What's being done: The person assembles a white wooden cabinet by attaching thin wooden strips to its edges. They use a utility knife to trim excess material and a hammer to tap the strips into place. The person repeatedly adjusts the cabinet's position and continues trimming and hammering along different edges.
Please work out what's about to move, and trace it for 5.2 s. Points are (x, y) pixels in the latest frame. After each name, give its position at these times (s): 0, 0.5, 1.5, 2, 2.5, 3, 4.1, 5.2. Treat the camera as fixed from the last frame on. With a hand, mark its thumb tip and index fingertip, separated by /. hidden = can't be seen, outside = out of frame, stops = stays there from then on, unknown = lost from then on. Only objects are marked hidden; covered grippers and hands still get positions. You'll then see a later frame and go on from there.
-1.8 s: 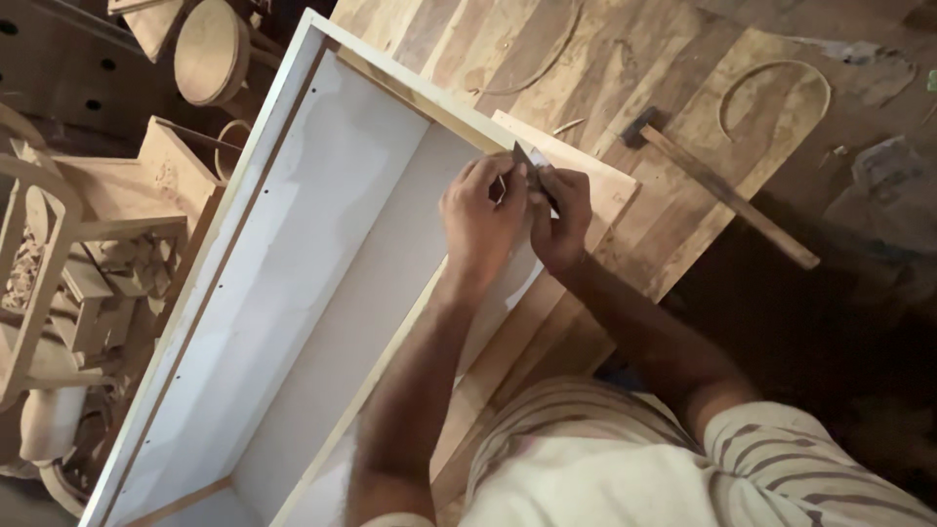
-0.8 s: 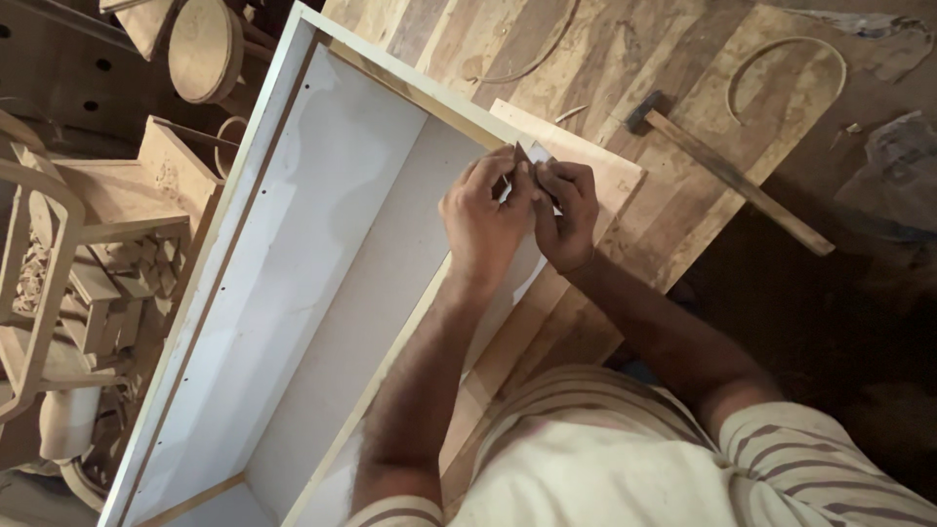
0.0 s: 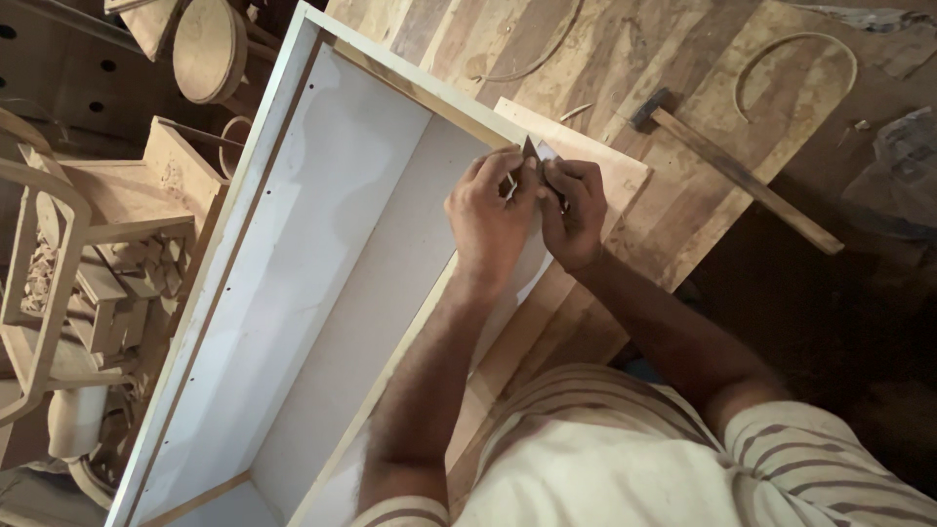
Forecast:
flat metal knife blade: (540, 167) (540, 167) (545, 159) (546, 157) (565, 188) (651, 191) hidden (673, 158)
wooden-handled hammer: (733, 170) (733, 170) (733, 170) (733, 170) (733, 170) (733, 170) (691, 145) (694, 137)
left hand: (529, 160)/(520, 157) (528, 159)/(519, 158) (534, 153)/(524, 153) (532, 152)/(521, 154) (530, 148)/(513, 144) (540, 151)/(548, 135) (574, 142)/(545, 128) (483, 241)/(462, 237)
right hand: (543, 187)/(547, 169) (544, 187)/(547, 167) (543, 183)/(551, 164) (541, 184)/(551, 162) (573, 184)/(575, 169) (661, 203)/(659, 203) (654, 158)/(657, 135) (680, 143)/(685, 148)

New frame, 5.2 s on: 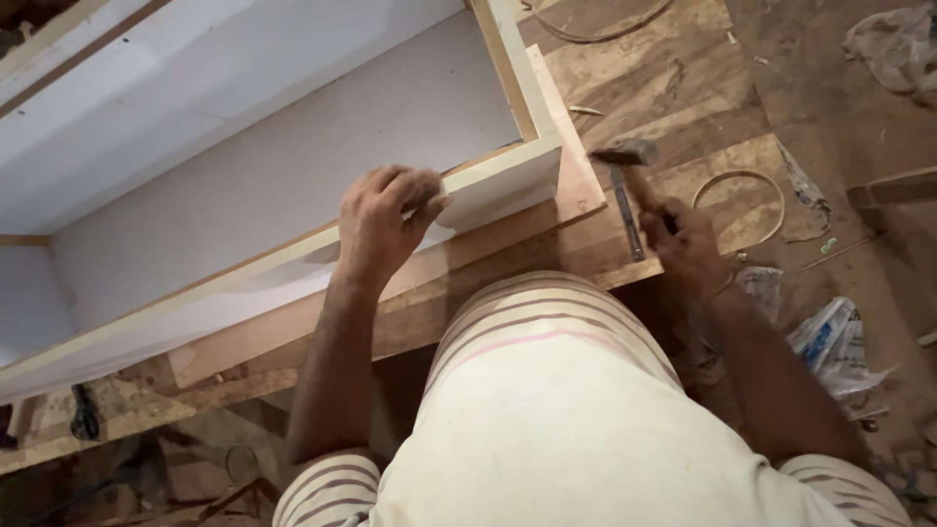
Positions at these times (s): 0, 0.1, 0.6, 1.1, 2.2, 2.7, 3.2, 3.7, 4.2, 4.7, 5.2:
flat metal knife blade: (627, 215) (627, 215) (627, 215) (627, 215) (627, 215) (627, 215) (621, 208) (563, 222) (428, 236) (394, 225) (363, 236)
wooden-handled hammer: (654, 220) (649, 227) (643, 216) (621, 215) (639, 241) (596, 283) stops
left hand: (447, 197)/(431, 181) (448, 197)/(435, 183) (449, 198)/(434, 187) (449, 198)/(432, 190) (407, 217)/(395, 203) (280, 268)/(268, 262) (234, 287)/(221, 277) (225, 290)/(207, 283) (229, 287)/(207, 279) (203, 314)/(191, 279) (197, 320)/(179, 286)
right hand: (641, 212)/(641, 217) (643, 215)/(628, 220) (623, 211)/(645, 198) (620, 220)/(634, 182) (651, 222)/(674, 205) (603, 233)/(631, 221) (593, 229)/(616, 221) (536, 253)/(545, 233) (426, 251)/(421, 236) (377, 241)/(388, 226) (343, 253)/(354, 242)

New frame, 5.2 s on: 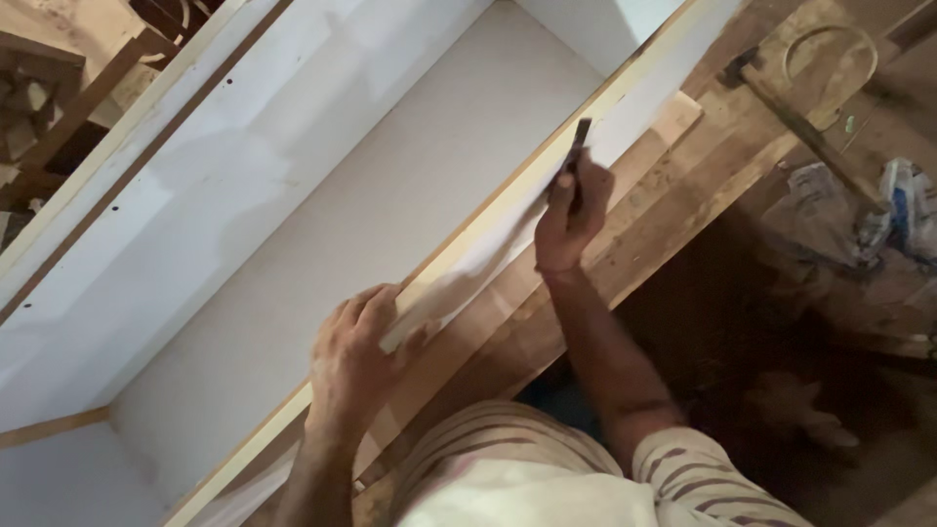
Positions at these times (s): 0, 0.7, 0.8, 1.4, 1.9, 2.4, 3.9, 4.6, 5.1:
flat metal knife blade: (575, 154) (570, 149) (536, 186) (579, 140) (567, 156) (551, 173) (513, 209) (509, 210) (593, 140)
right hand: (566, 175)/(578, 154) (562, 173)/(569, 152) (544, 193)/(548, 175) (569, 170)/(579, 153) (561, 180)/(570, 162) (549, 196)/(559, 178) (517, 224)/(521, 213) (510, 228)/(517, 209) (582, 165)/(600, 136)

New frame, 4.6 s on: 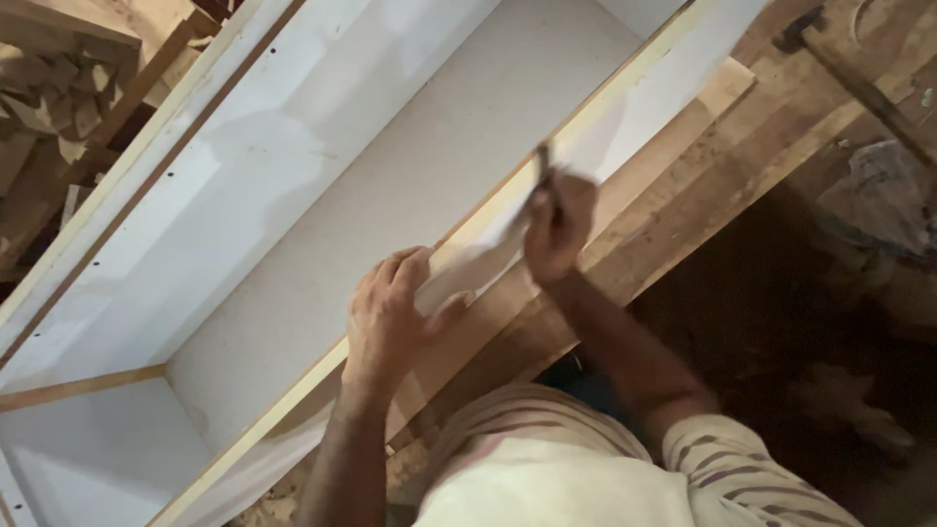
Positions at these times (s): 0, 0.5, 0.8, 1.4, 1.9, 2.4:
flat metal knife blade: (545, 176) (636, 104) (636, 90) (634, 89) (632, 94) (635, 84)
right hand: (545, 194)/(553, 174) (622, 130)/(642, 99) (626, 116)/(642, 90) (621, 116)/(637, 94) stops

